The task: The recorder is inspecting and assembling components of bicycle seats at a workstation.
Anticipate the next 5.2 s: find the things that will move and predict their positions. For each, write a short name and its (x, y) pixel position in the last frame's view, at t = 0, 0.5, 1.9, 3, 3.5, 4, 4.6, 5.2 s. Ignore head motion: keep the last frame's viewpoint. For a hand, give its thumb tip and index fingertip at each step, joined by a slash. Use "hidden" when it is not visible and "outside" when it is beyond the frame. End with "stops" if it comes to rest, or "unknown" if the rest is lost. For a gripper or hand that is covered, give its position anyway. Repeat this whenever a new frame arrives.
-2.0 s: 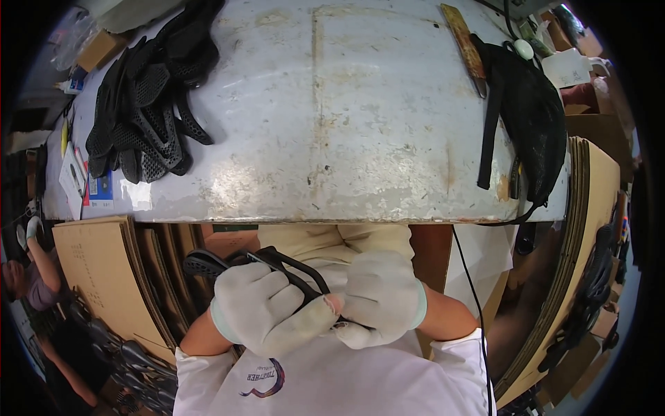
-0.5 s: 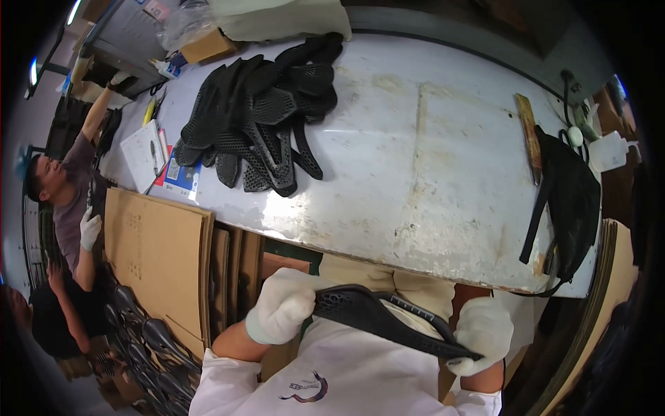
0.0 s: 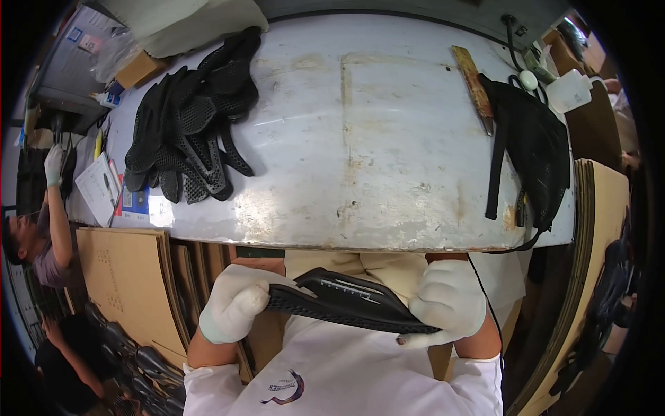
black lattice bicycle saddle with rails: (348, 302) (354, 264) (351, 239) (354, 231) (353, 233) (357, 242) (379, 208) (357, 219)
left hand: (264, 293)/(293, 290) (327, 318)/(331, 277) (325, 272)/(315, 254) (348, 262)/(310, 232) (352, 260)/(314, 237) (360, 279)/(343, 256) (357, 290)/(317, 185) (361, 299)/(339, 208)
right hand: (395, 342)/(419, 311) (359, 301)/(403, 268) (360, 283)/(416, 261) (363, 271)/(413, 240) (363, 271)/(417, 246) (368, 282)/(416, 260) (419, 249)/(425, 230) (385, 251)/(365, 234)

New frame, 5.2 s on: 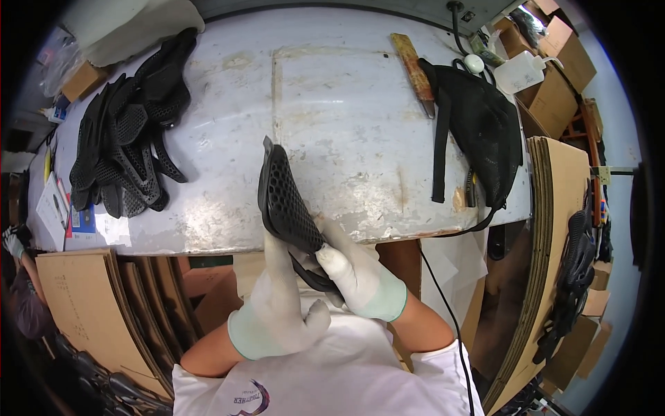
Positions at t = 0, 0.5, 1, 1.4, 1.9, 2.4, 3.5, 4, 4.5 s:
black lattice bicycle saddle with rails: (293, 216) (269, 211) (274, 210) (280, 211) (265, 210) (292, 220) (314, 244) stops
left hand: (309, 300)/(271, 207) (282, 291)/(238, 188) (287, 289)/(248, 186) (294, 298)/(259, 196) (304, 264)/(263, 204) (309, 276)/(287, 222) (328, 303)/(330, 260) (326, 302)/(325, 267) (329, 306)/(321, 269)
right hand: (323, 248)/(306, 232) (333, 270)/(283, 249) (343, 245)/(283, 253) (318, 267)/(279, 256) (325, 254)/(283, 273) (315, 289)/(294, 282) (337, 288)/(349, 235) (348, 284)/(353, 249) (349, 282)/(350, 259)

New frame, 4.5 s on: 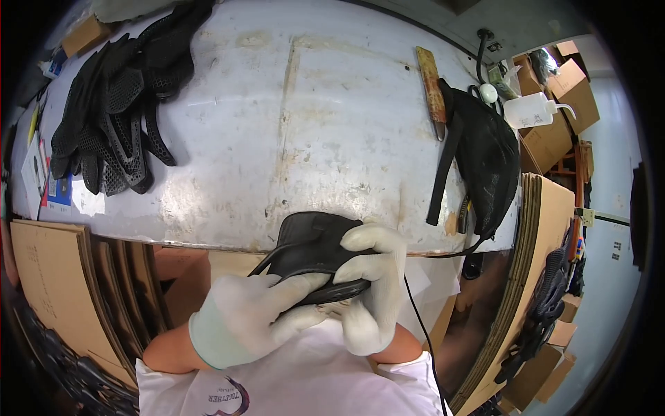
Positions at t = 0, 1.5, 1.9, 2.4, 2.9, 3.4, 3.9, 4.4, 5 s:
black lattice bicycle saddle with rails: (312, 258) (259, 249) (240, 251) (241, 251) (242, 247) (240, 250) (245, 248) (242, 248) (256, 267)
left hand: (319, 318)/(312, 279) (157, 313)/(119, 181) (243, 281)/(155, 184) (246, 283)/(153, 189) (243, 277)/(152, 192) (222, 282)/(158, 194) (225, 295)/(179, 215) (257, 289)/(189, 211) (295, 320)/(225, 228)
right hand: (343, 298)/(347, 275) (319, 295)/(333, 276) (295, 299)/(327, 275) (293, 298)/(316, 275) (292, 299)/(307, 280) (295, 304)/(309, 284) (302, 303)/(311, 279) (298, 306)/(311, 286) (301, 310)/(334, 285)

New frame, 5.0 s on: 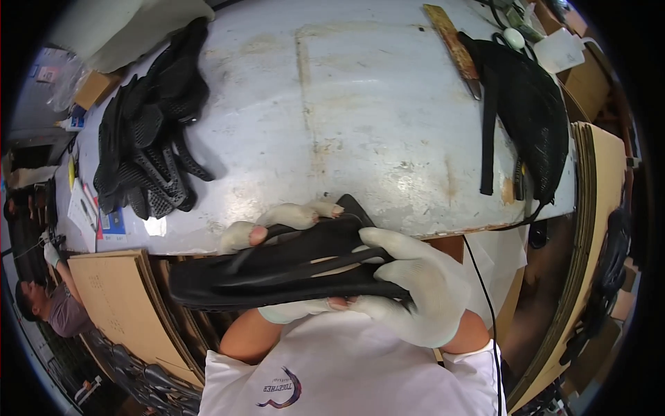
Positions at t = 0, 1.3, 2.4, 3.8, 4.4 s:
black lattice bicycle saddle with rails: (296, 265) (360, 308) (348, 304) (350, 294) (358, 300)
left hand: (342, 314)/(253, 234) (355, 323)/(350, 291) (320, 306)/(318, 277) (339, 292)/(329, 254) (355, 308)/(349, 260)
right hand: (348, 303)/(379, 275) (386, 311)/(381, 291) (354, 311)/(366, 301) (366, 276)/(371, 252) (378, 292)/(381, 261)

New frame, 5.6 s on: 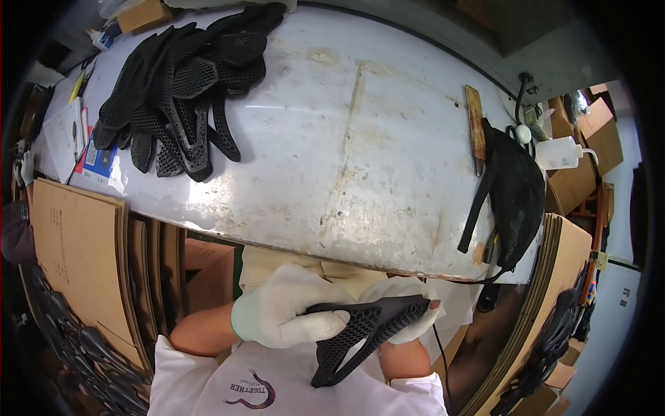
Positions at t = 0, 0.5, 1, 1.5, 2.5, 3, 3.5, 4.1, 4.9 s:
black lattice bicycle saddle with rails: (359, 331) (407, 316) (384, 232) (361, 166) (380, 222) (390, 254) (374, 216) (565, 334) hidden
left hand: (340, 334)/(352, 308) (387, 352)/(391, 317) (433, 326)/(427, 292) (356, 233)/(365, 225) (398, 287)/(384, 257) (381, 284)/(372, 222) (373, 129)/(353, 136) (387, 104)/(383, 120) (244, 160)/(237, 152)
right hand: (439, 306)/(385, 309) (466, 290)/(407, 261) (455, 250)/(413, 218) (433, 247)/(403, 225) (343, 215)/(313, 198) (380, 301)/(404, 279) (364, 291)/(364, 286) (541, 341)/(532, 329) (384, 269)/(378, 266)

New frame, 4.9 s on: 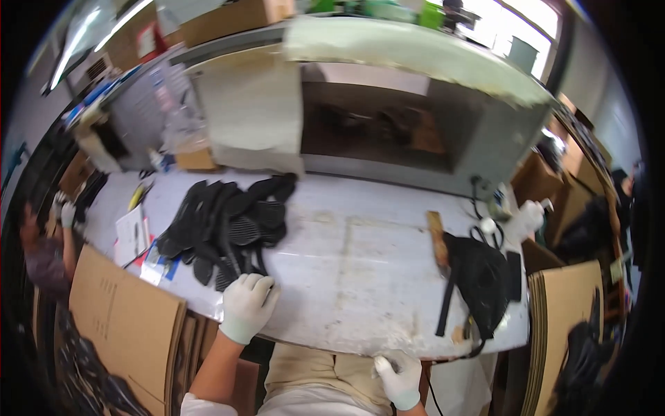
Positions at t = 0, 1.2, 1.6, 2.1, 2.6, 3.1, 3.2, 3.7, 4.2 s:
black lattice saddle pad: (223, 248) (274, 250) (373, 289) (376, 297) (429, 256) (408, 126) (400, 124) stops
black lattice saddle pad: (397, 125) (397, 125) (397, 125) (401, 123) (357, 281) (357, 292) stops
smooth black saddle shell: (345, 122) (345, 122) (345, 122) (345, 122) (345, 122) (345, 122) (345, 122) (354, 157) (362, 255)
left hand: (277, 289)/(273, 284) (305, 327)/(303, 294) (388, 219)/(394, 199) (410, 140)/(394, 125) (336, 338)/(335, 309) (299, 325)/(293, 311) (298, 328)/(292, 314) (301, 330)/(292, 315) (171, 369)/(165, 365)
right hand: (377, 360)/(373, 359) (348, 329)/(338, 311) (406, 331)/(398, 328) (419, 326)/(412, 326) (491, 283)/(475, 282) (412, 140)/(407, 143) (390, 139)/(387, 141) (385, 183)/(379, 179) (390, 282)/(401, 264)

